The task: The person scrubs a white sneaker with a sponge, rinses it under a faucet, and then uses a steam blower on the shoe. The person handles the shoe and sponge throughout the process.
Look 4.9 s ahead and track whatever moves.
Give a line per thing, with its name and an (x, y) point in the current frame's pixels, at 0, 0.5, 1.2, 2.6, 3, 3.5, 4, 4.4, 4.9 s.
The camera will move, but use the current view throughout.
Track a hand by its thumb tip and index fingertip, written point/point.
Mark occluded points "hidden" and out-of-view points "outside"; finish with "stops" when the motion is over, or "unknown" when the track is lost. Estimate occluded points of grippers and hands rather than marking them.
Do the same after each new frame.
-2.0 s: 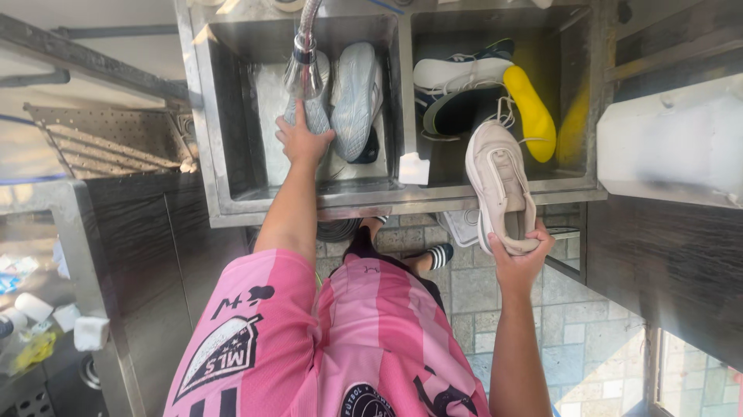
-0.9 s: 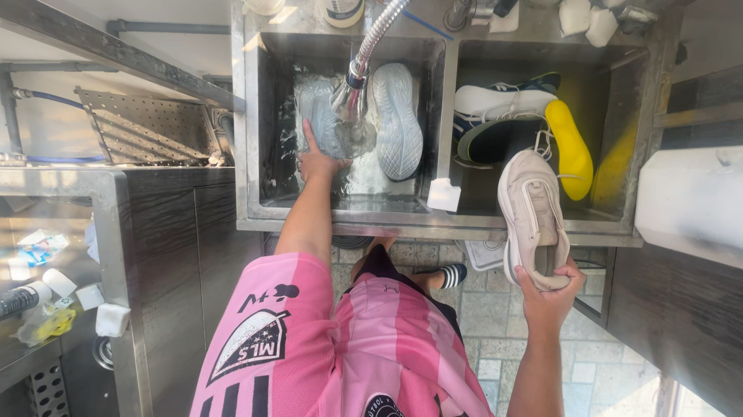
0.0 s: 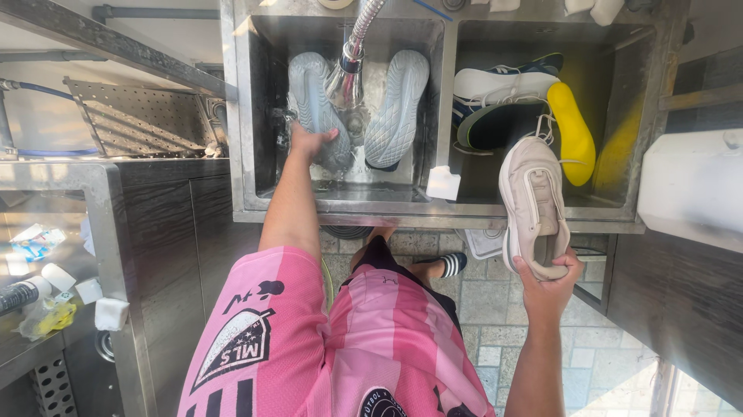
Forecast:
beige sneaker: (535, 207) (536, 206) (535, 207) (571, 277) outside outside outside outside outside
gray-blue soled sneaker: (397, 109) (398, 109) (377, 124) (367, 123) (367, 123) (367, 123) hidden hidden hidden
left hand: (339, 129)/(308, 115) (415, 146)/(393, 96) (395, 152)/(363, 122) (489, 217)/(488, 205) outside/(583, 410) outside outside outside outside
right hand: (515, 259)/(556, 258) (515, 258)/(554, 258) (516, 259)/(554, 260) (547, 324)/(579, 328) outside outside outside outside outside

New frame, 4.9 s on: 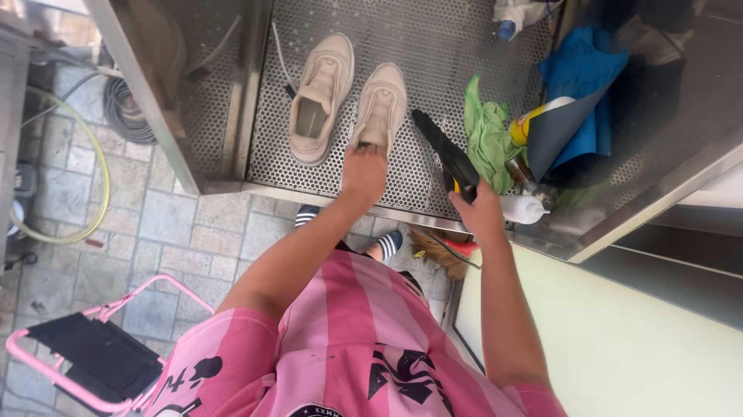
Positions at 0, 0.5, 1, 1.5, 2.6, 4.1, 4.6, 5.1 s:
beige sneaker: (378, 112) (365, 87) (365, 87) (365, 87) (404, 88) stops
black steam gun: (449, 156) (462, 156) (455, 152) (451, 152) (441, 251) (436, 235) stops
left hand: (383, 168)/(378, 156) (422, 149)/(423, 144) (128, 317)/(199, 315) (352, 127)/(360, 112) (406, 134)/(404, 109) (400, 133)/(406, 133) (392, 123)/(403, 128) (389, 119)/(398, 122)
right hand: (452, 190)/(472, 168) (457, 184)/(461, 180) (435, 173)/(444, 177) (437, 181)/(440, 172) (429, 278)/(432, 279) (423, 265)/(428, 270) stops

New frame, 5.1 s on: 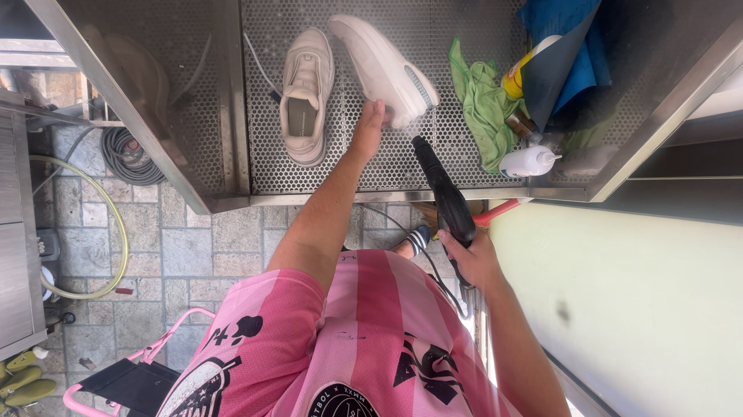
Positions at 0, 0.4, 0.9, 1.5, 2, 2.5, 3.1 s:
black steam gun: (448, 200) (447, 204) (444, 203) (443, 197) (440, 195) (445, 193) (434, 183)
left hand: (378, 101)/(388, 103) (376, 100)/(386, 102) (375, 100)/(385, 100) (374, 101)/(384, 100) (374, 102)/(382, 102) (385, 130)/(378, 112) (396, 127)/(381, 115)
right hand: (441, 233)/(448, 238) (438, 233)/(447, 241) (436, 231)/(444, 238) (434, 228)/(443, 234) (433, 226)/(441, 232) (435, 223)/(442, 229) (425, 212)/(434, 218)

